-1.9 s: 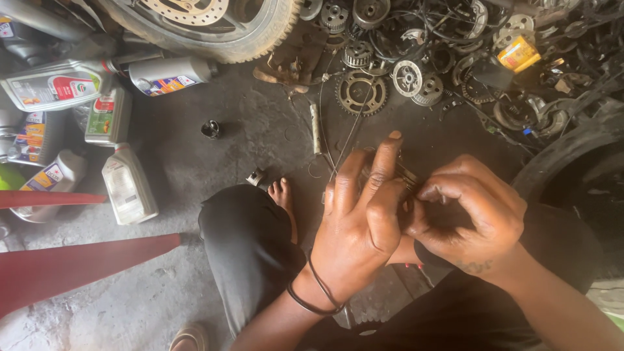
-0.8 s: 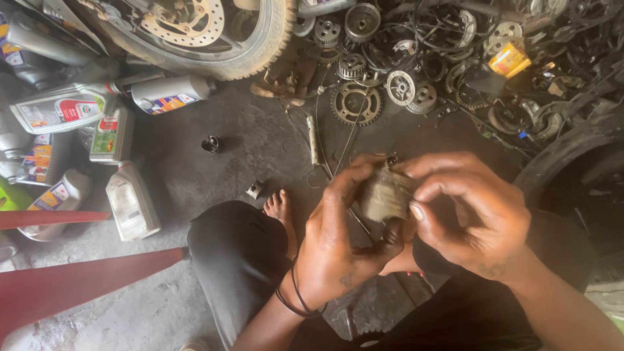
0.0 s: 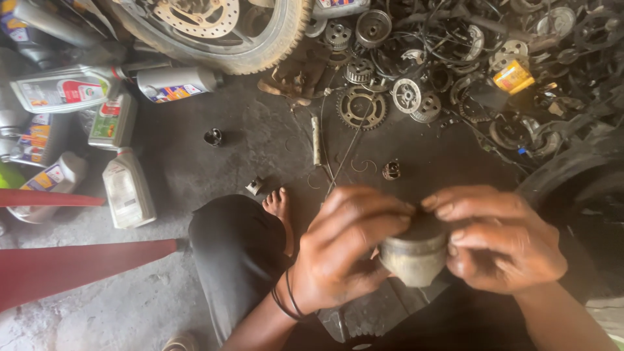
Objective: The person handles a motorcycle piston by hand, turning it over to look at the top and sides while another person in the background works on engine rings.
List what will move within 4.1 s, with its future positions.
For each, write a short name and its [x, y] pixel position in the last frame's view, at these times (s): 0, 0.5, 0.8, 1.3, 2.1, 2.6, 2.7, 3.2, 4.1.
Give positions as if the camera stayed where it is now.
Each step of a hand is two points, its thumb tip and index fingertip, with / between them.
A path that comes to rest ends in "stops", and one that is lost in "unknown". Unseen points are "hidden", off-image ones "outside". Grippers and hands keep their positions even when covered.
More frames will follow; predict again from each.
grooved metal piston: [414, 249] [426, 265] [425, 265] [410, 246] [418, 271] [406, 274] [403, 275] [397, 271] [396, 269]
left hand: [404, 261]/[402, 218] [417, 266]/[396, 279] [418, 266]/[395, 281] [385, 264]/[403, 224] [425, 295]/[433, 242] [408, 296]/[420, 243] [402, 298]/[417, 241] [406, 298]/[420, 240] [406, 305]/[416, 246]
right hand: [451, 245]/[460, 228] [440, 283]/[467, 270] [435, 283]/[465, 276] [415, 295]/[449, 234] [453, 307]/[446, 226] [435, 294]/[431, 264] [429, 292]/[424, 258] [427, 287]/[426, 267] [414, 312]/[419, 263]

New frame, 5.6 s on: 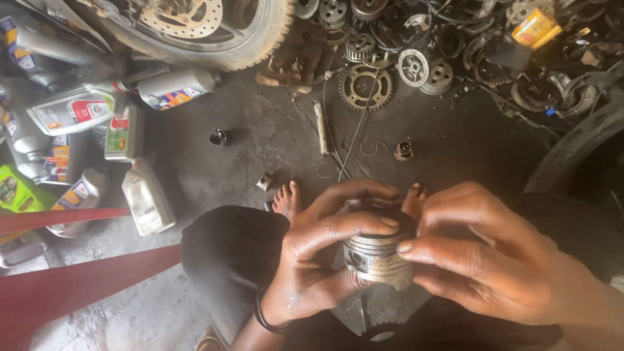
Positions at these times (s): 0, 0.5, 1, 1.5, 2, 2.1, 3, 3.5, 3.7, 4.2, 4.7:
grooved metal piston: [379, 249] [376, 239] [370, 243] [362, 236] [364, 236] [363, 236] [378, 225] [371, 214] [380, 226] [406, 241] [416, 263]
left hand: [389, 280]/[384, 233] [390, 267]/[380, 221] [366, 256]/[379, 209] [333, 248]/[374, 202] [340, 211]/[376, 187] [339, 212]/[375, 190] [358, 217]/[369, 172] [387, 246]/[371, 177] [395, 256]/[368, 188] [398, 277]/[390, 213] [397, 272]/[403, 257]
right hand: [413, 285]/[404, 248] [412, 283]/[407, 249] [398, 262]/[403, 221] [401, 260]/[387, 219] [385, 254]/[371, 210] [385, 257]/[372, 212] [403, 260]/[370, 198] [409, 250]/[386, 184] [416, 257]/[395, 186] [427, 265]/[411, 194] [415, 283]/[425, 234]

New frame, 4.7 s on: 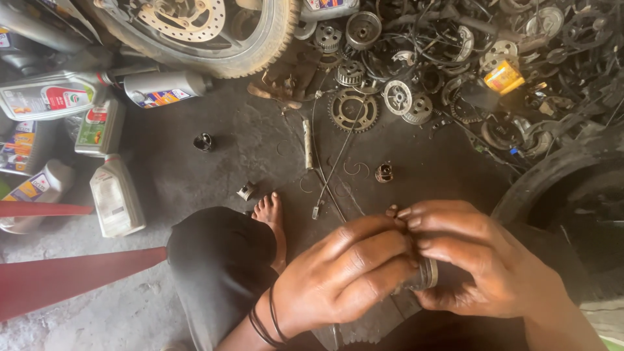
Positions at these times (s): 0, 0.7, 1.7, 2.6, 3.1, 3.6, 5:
grooved metal piston: [415, 267] [417, 281] [410, 271] [407, 268] [411, 259] [410, 255] [397, 260]
left hand: [397, 276]/[407, 260] [390, 276]/[404, 257] [392, 300]/[394, 232] [393, 306]/[391, 229] [391, 293]/[386, 228] [388, 273]/[383, 244] [398, 295]/[410, 208]
right hand: [409, 289]/[426, 240] [407, 300]/[441, 262] [402, 294]/[425, 243] [402, 303]/[420, 255] [423, 296]/[427, 232] [430, 290]/[398, 212] [410, 278]/[411, 219]

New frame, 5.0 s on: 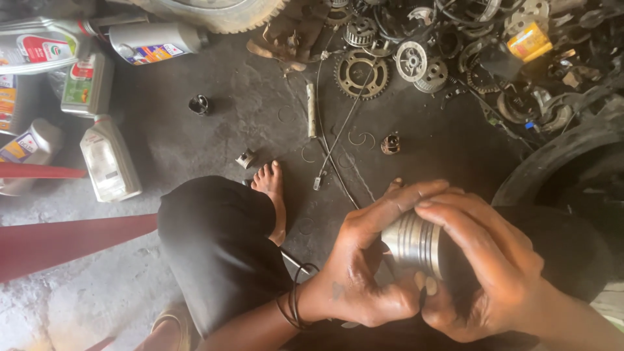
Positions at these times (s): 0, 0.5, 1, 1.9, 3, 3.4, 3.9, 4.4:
grooved metal piston: [413, 245] [415, 243] [422, 251] [420, 247] [263, 180] [245, 240] [327, 243] [344, 202]
left hand: [411, 282]/[432, 188] [416, 281]/[435, 194] [417, 295]/[423, 176] [411, 282]/[423, 231] [211, 185]/[263, 166] [283, 163]/[273, 154] [283, 164]/[277, 150] [294, 192]/[329, 172]
right hand: [426, 265]/[433, 201] [422, 269]/[432, 211] [418, 286]/[460, 242] [436, 275]/[425, 191] [369, 191]/[366, 175] [320, 224]/[313, 207] [314, 211]/[311, 197] [324, 224]/[323, 213]

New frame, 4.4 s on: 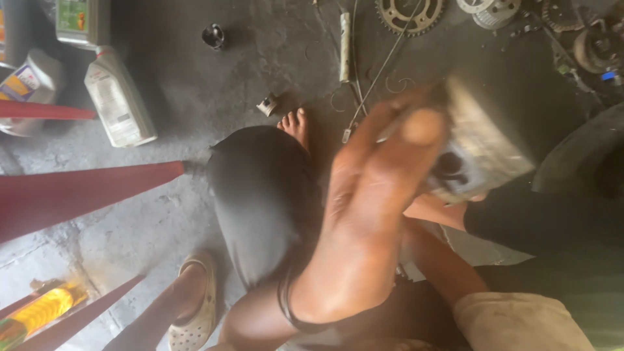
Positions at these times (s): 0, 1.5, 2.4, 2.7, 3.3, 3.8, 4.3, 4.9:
grooved metal piston: [473, 144] [550, 188] [537, 195] [550, 183] [552, 205] [553, 207] [541, 204] [533, 179]
thin metal piston ring: hidden [590, 194] [577, 219] [570, 207] [582, 234] [569, 203] [561, 186] [580, 166]
left hand: [413, 117]/[434, 101] [540, 189]/[566, 126] [524, 191]/[558, 136] [536, 184]/[542, 121] [591, 230]/[576, 173] [577, 188]/[566, 167] [564, 170]/[561, 166] [547, 129]/[546, 141]
right hand: [352, 178]/[352, 166] [611, 218]/[623, 216] outside outside [618, 208]/outside [582, 188]/[593, 151] [582, 181]/[582, 147] [577, 214]/outside

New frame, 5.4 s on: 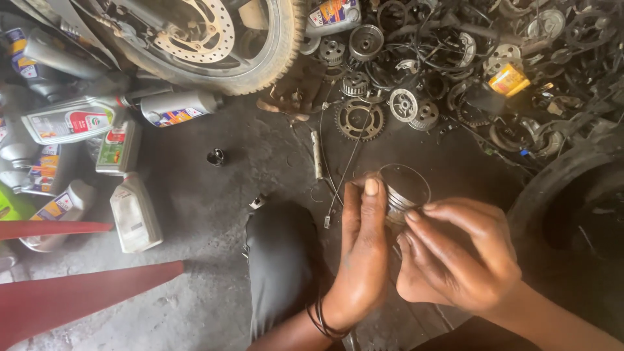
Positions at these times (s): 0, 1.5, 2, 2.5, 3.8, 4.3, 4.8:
grooved metal piston: [397, 207] [399, 211] [391, 201] [392, 210] [404, 272] [395, 270] [405, 277]
thin metal piston ring: [404, 188] [403, 196] [399, 196] [402, 202] [418, 275] [409, 274] [419, 280]
left hand: [367, 187]/[388, 187] [380, 197]/[391, 187] [382, 200]/[389, 189] [390, 207]/[387, 191] [407, 309]/[396, 247] [395, 303]/[388, 246] [410, 315]/[399, 252]
right hand: [417, 231]/[416, 214] [417, 238]/[414, 189] [411, 224]/[407, 191] [432, 213]/[414, 194] [442, 263]/[434, 255] [435, 258]/[425, 252] [445, 265]/[435, 258]

